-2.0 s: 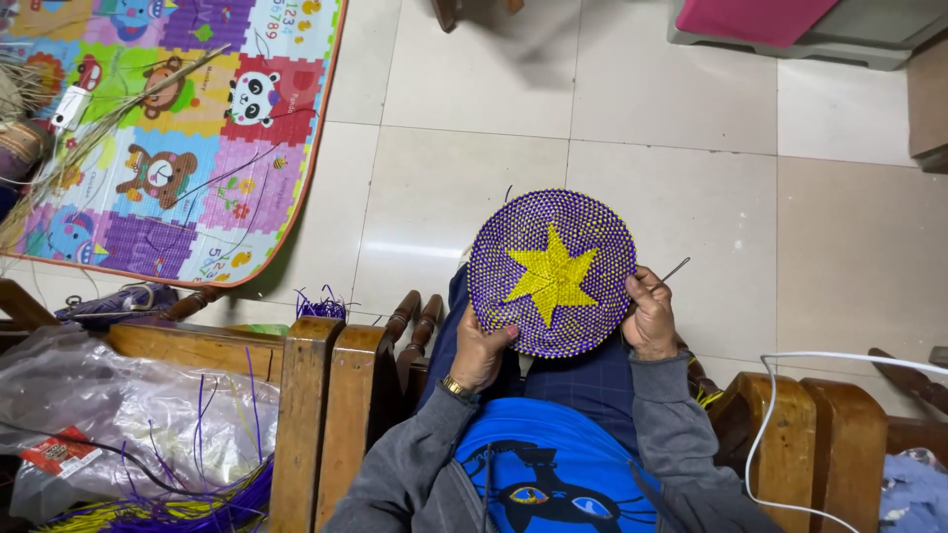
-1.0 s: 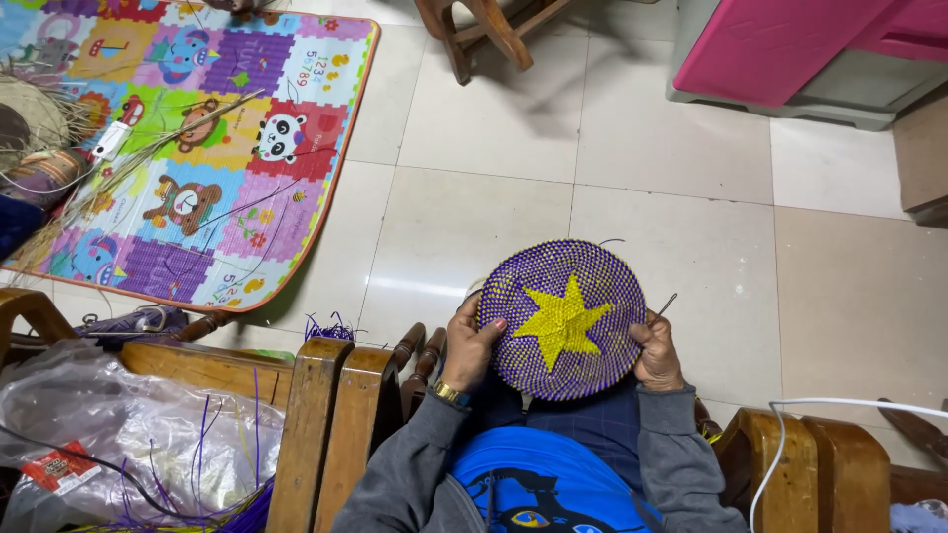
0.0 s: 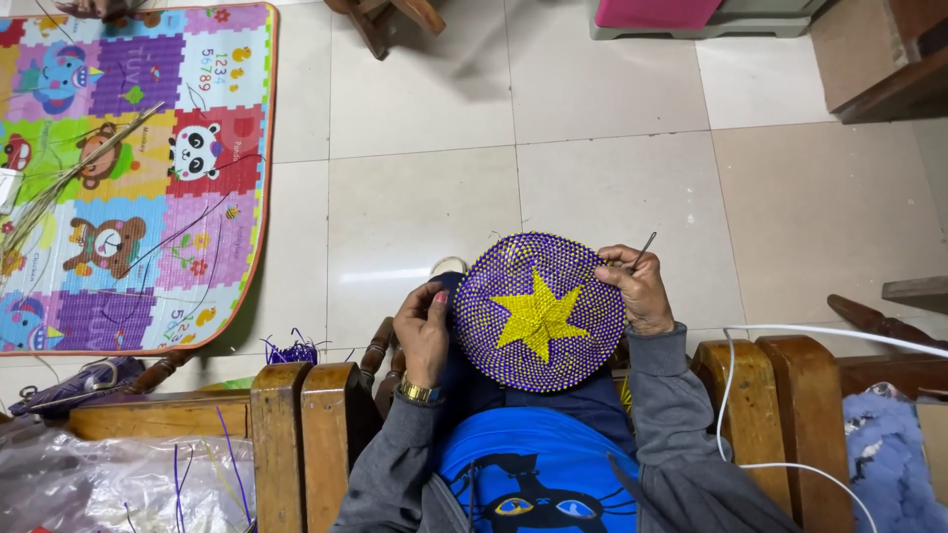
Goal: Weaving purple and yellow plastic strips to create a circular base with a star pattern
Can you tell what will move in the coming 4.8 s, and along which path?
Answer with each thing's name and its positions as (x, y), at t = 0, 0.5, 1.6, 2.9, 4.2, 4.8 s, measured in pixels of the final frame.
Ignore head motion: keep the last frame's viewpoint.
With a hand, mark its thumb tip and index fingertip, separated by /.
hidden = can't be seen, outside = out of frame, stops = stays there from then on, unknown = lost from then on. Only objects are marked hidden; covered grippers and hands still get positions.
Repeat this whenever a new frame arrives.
purple and yellow woven disc: (538, 312) (533, 279) (472, 296) (469, 288) (458, 282) (452, 277)
thin metal weaving needle: (643, 250) (666, 259) hidden hidden hidden hidden
left hand: (441, 292)/(440, 282) (435, 294)/(442, 301) (425, 331)/(434, 333) (436, 341)/(429, 326) (437, 339)/(431, 328) (436, 339)/(437, 331)
right hand: (591, 273)/(594, 261) (605, 267)/(614, 260) (458, 384)/(440, 373) (457, 345)/(449, 323) (455, 359)/(449, 328) (436, 330)/(438, 333)

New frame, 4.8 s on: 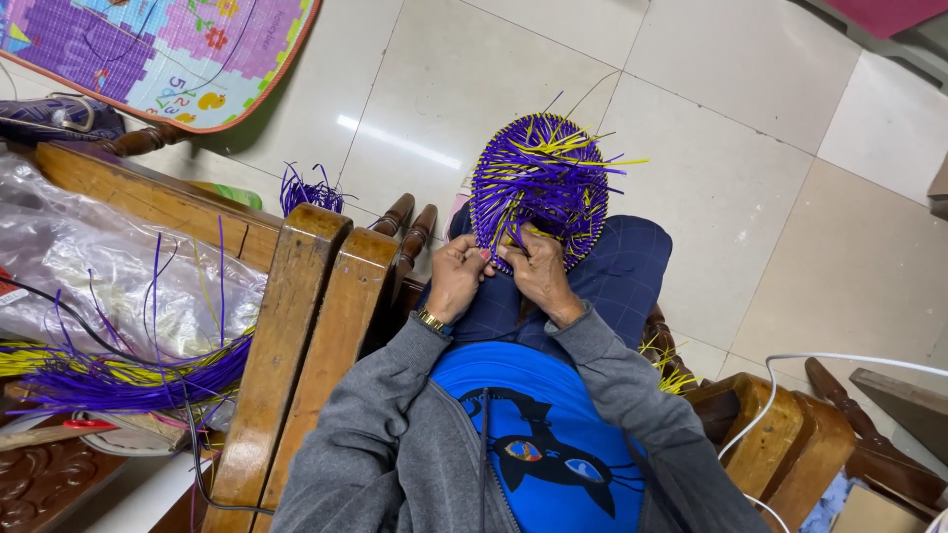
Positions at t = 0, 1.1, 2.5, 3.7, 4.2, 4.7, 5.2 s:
purple and yellow woven disc: (539, 195) (525, 192) (521, 189) (519, 192) (519, 190) stops
right hand: (501, 245)/(502, 250) (495, 255)/(493, 243) (490, 258)/(501, 243) (510, 240)/(514, 251) (499, 254)/(508, 251) (484, 277)/(495, 249) (494, 246)/(497, 244)

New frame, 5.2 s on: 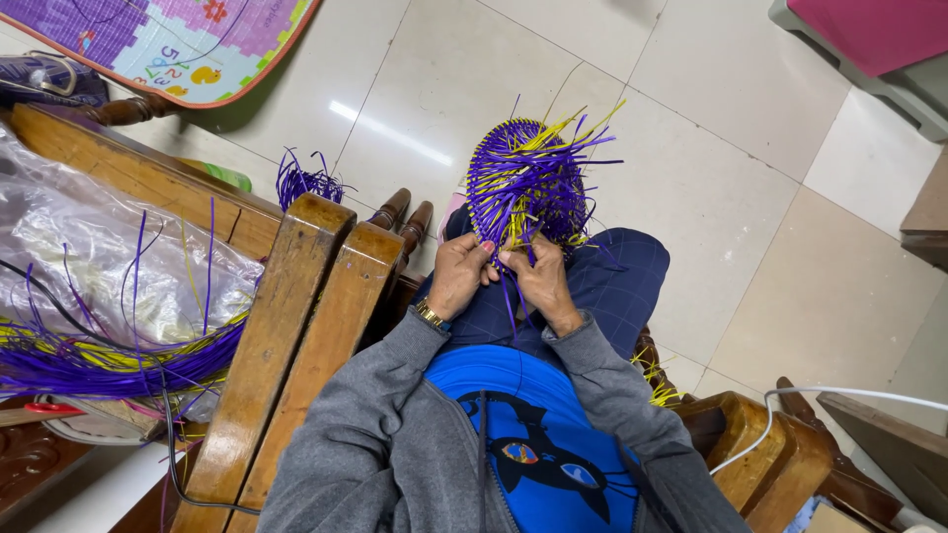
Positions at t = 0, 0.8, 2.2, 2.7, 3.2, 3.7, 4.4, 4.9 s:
left hand: (490, 241)/(496, 255) (493, 246)/(498, 260) (491, 271)/(495, 240) (492, 260)/(494, 243) (484, 236)/(486, 231) (489, 240)/(491, 235) (490, 230)/(498, 233) (493, 233)/(500, 239)
right hand: (499, 252)/(502, 250) (501, 249)/(504, 243) (513, 230)/(510, 237) (503, 239)/(504, 238) (509, 231)/(509, 229) (497, 234)/(499, 218) (505, 228)/(516, 232) (508, 222)/(517, 230)

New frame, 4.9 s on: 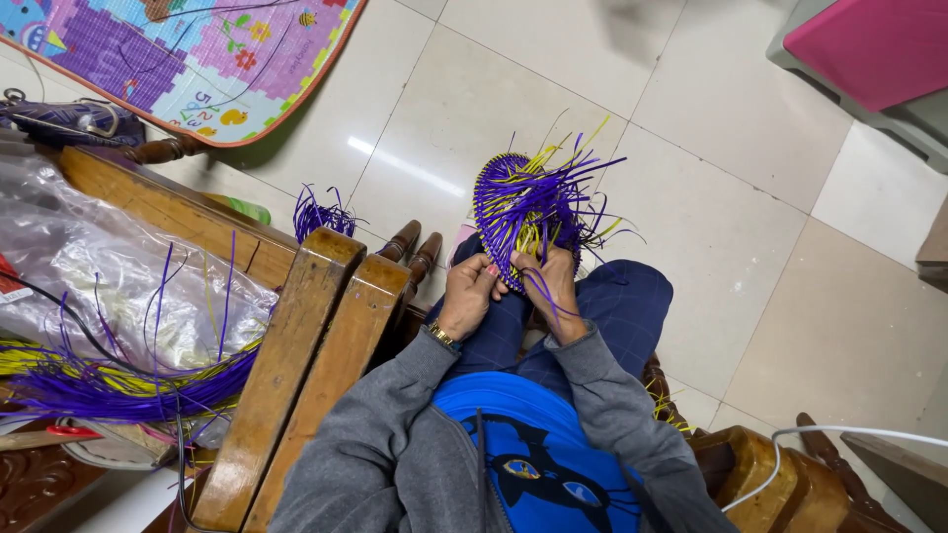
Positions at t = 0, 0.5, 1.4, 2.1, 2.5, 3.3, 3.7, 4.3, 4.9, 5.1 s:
right hand: (510, 254)/(518, 261) (489, 280)/(501, 262) (505, 262)/(509, 270) (506, 246)/(512, 243) (488, 275)/(496, 260) (503, 255)/(503, 254) (504, 266)/(503, 257) (505, 257)/(506, 252) (505, 270)/(504, 266) (509, 271)/(510, 270)

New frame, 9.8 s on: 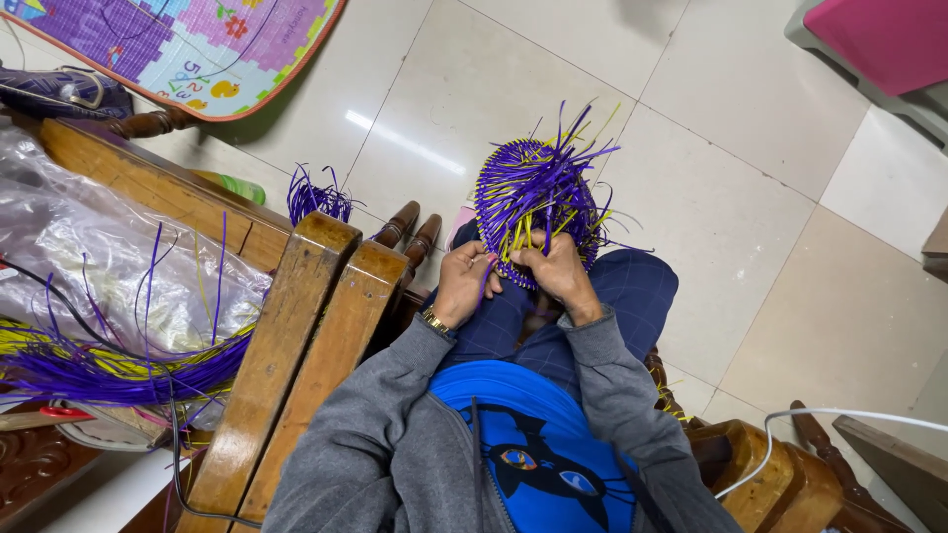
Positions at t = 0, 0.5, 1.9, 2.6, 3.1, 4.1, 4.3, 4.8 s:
right hand: (513, 256)/(512, 256) (516, 257)/(513, 259) (509, 254)/(507, 252) (484, 265)/(489, 250) (492, 262)/(502, 254) (502, 240)/(513, 244) (500, 239)/(510, 244) (529, 258)/(534, 243)

